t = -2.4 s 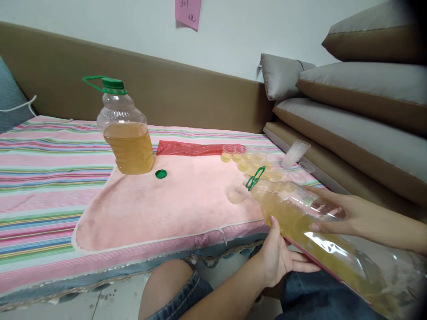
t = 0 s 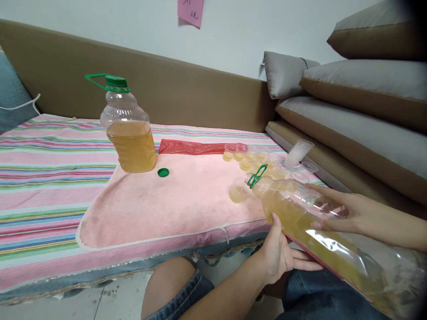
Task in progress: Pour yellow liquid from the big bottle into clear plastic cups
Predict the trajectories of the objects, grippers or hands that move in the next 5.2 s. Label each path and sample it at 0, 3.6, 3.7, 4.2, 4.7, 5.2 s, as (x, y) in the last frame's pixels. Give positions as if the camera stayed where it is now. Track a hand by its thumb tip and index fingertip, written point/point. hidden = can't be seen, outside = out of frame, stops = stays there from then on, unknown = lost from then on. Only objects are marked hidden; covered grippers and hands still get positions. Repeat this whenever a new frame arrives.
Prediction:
large uncapped bottle with pink label: (328, 233) (119, 160) stops
left hand: (273, 211)/(306, 217) (235, 240)/(235, 236) (224, 231)/(224, 231) (255, 220)/(254, 220) (278, 225)/(269, 224) (282, 229)/(274, 225)
right hand: (311, 218)/(299, 186) (157, 169)/(184, 142) (197, 168)/(202, 159) (262, 223)/(253, 224) (275, 228)/(268, 230) (278, 234)/(274, 237)

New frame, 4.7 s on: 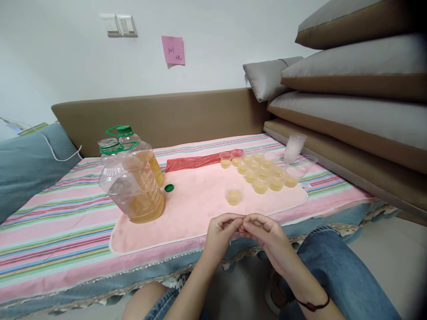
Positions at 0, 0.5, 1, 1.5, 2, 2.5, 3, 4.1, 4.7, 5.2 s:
clear plastic cup: (234, 196) (234, 196) (234, 196) (234, 196) (234, 196) (234, 196) (233, 196) (229, 171) stops
left hand: (248, 219)/(247, 220) (253, 222)/(252, 220) (260, 226)/(256, 216) (260, 227)/(255, 217) (247, 214)/(248, 214) (236, 202)/(236, 216) (239, 203)/(225, 189) (234, 169)/(222, 162) (235, 168)/(223, 160) (231, 171)/(220, 164)
right hand: (245, 222)/(244, 224) (245, 226)/(249, 230) (253, 227)/(255, 234) (257, 229)/(258, 235) (260, 222)/(258, 228) (265, 214)/(266, 223) (249, 188)/(252, 192) (246, 180)/(243, 189) (247, 182)/(243, 192) (243, 185)/(246, 190)

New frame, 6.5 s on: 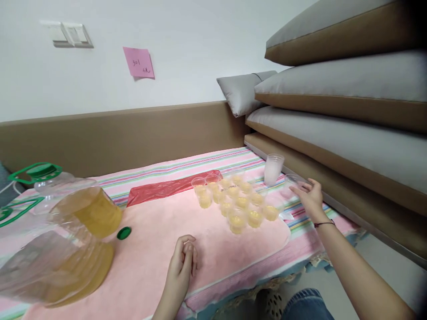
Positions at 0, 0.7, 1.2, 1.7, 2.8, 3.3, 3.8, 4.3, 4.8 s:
large uncapped bottle with pink label: (52, 258) (52, 258) (52, 258) (52, 258) (43, 277) outside outside outside outside
clear plastic cup: (294, 185) (203, 247) (202, 248) (201, 253) stops
left hand: (193, 243)/(195, 242) (169, 257)/(161, 249) (144, 283)/(136, 270) (100, 294)/(88, 292) outside outside/(62, 301) outside/(212, 312) outside/(247, 316) outside/(258, 300)
right hand: (289, 185)/(307, 178) (202, 258)/(213, 226) (200, 257)/(210, 227) (198, 264)/(210, 229) outside/(87, 231) outside/(142, 249) outside/(276, 268) outside/(287, 277) outside/(272, 272)

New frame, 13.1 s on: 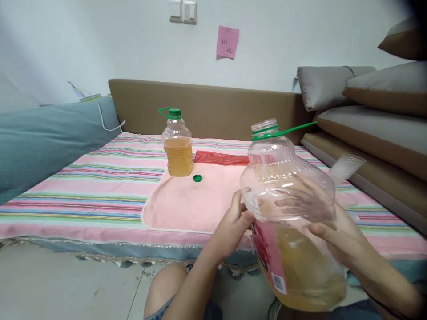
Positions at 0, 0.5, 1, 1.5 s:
large uncapped bottle with pink label: (294, 218) (207, 165) (190, 168) (177, 169)
left hand: (252, 205)/(256, 190) (179, 196)/(171, 184) (189, 211)/(183, 192) (215, 210)/(213, 191)
right hand: (307, 219)/(299, 176) (205, 186)/(224, 151) unknown

